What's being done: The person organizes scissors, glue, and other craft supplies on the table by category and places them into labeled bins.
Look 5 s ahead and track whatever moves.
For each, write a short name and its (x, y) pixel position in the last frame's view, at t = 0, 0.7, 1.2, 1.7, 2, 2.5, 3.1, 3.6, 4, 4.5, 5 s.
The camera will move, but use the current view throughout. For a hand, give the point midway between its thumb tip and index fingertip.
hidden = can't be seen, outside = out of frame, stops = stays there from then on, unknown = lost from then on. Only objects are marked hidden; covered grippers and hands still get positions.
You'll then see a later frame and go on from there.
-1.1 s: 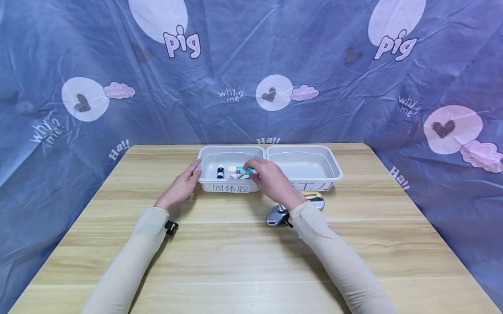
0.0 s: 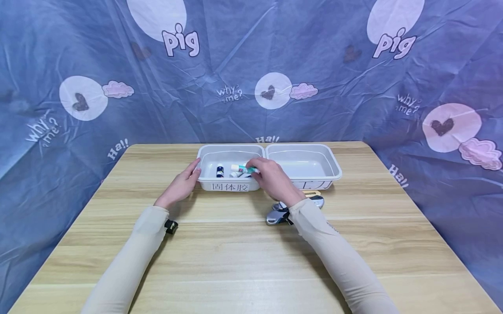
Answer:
green and white glue stick: (244, 169) (243, 172) (246, 173) (250, 175) stops
right hand: (253, 173) (253, 173) (253, 173) (253, 171) (261, 174) (280, 185) (300, 211) (305, 217) stops

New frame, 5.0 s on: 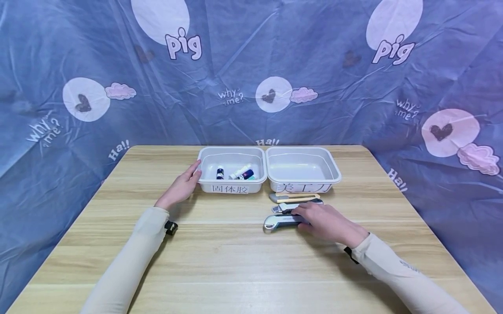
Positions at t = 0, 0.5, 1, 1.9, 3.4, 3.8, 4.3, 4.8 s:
silver and black round-tipped utility knife: (290, 220) (291, 211) (293, 196) (293, 171) (295, 165) (294, 168) (295, 172) (295, 179)
right hand: (302, 223) (303, 214) (306, 197) (307, 173) (307, 166) (307, 169) stops

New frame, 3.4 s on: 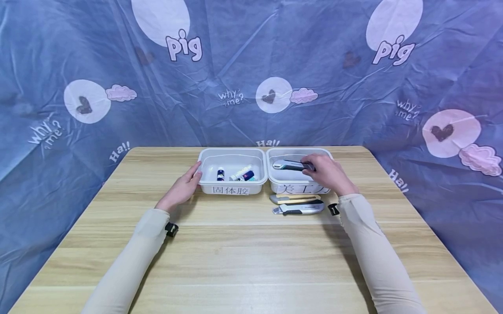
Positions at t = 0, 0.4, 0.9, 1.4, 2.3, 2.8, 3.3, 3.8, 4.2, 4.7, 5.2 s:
silver and black round-tipped utility knife: (296, 166) (294, 169) (295, 173) (296, 180) stops
right hand: (307, 167) (308, 170) (308, 174) (307, 172) (302, 170) (305, 177) (309, 191) (307, 206) (308, 211) stops

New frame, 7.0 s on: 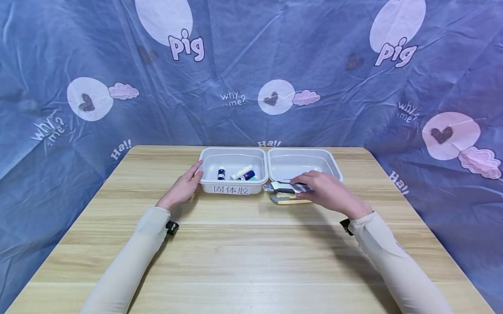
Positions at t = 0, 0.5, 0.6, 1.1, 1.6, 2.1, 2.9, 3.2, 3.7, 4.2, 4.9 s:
white utility knife with black grip: (291, 188) (294, 178) (295, 176) (296, 169) (298, 169) (299, 171) (300, 172) (301, 176) stops
right hand: (299, 192) (303, 182) (304, 180) (307, 172) (308, 173) (310, 173) (311, 174) (311, 175) (311, 174) (311, 172) (305, 190)

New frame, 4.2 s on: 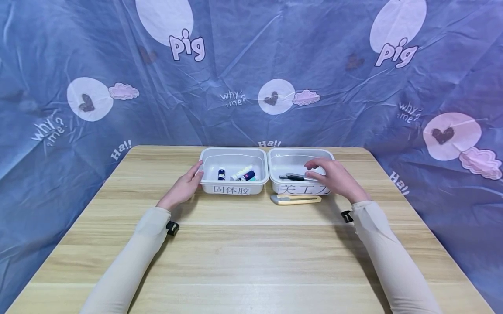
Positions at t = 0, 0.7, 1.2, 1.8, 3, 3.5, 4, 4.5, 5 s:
right hand: (311, 172) (305, 190) (298, 198) (296, 200) (298, 209) (297, 208) (298, 204) (299, 201) (302, 196)

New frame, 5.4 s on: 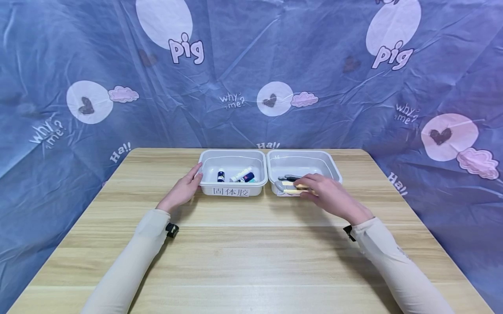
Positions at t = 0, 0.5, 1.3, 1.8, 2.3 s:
yellow and gray utility knife: (300, 188) (302, 183) (302, 181) (304, 180) (305, 178)
right hand: (303, 192) (306, 189) (310, 186) (312, 184) (313, 182)

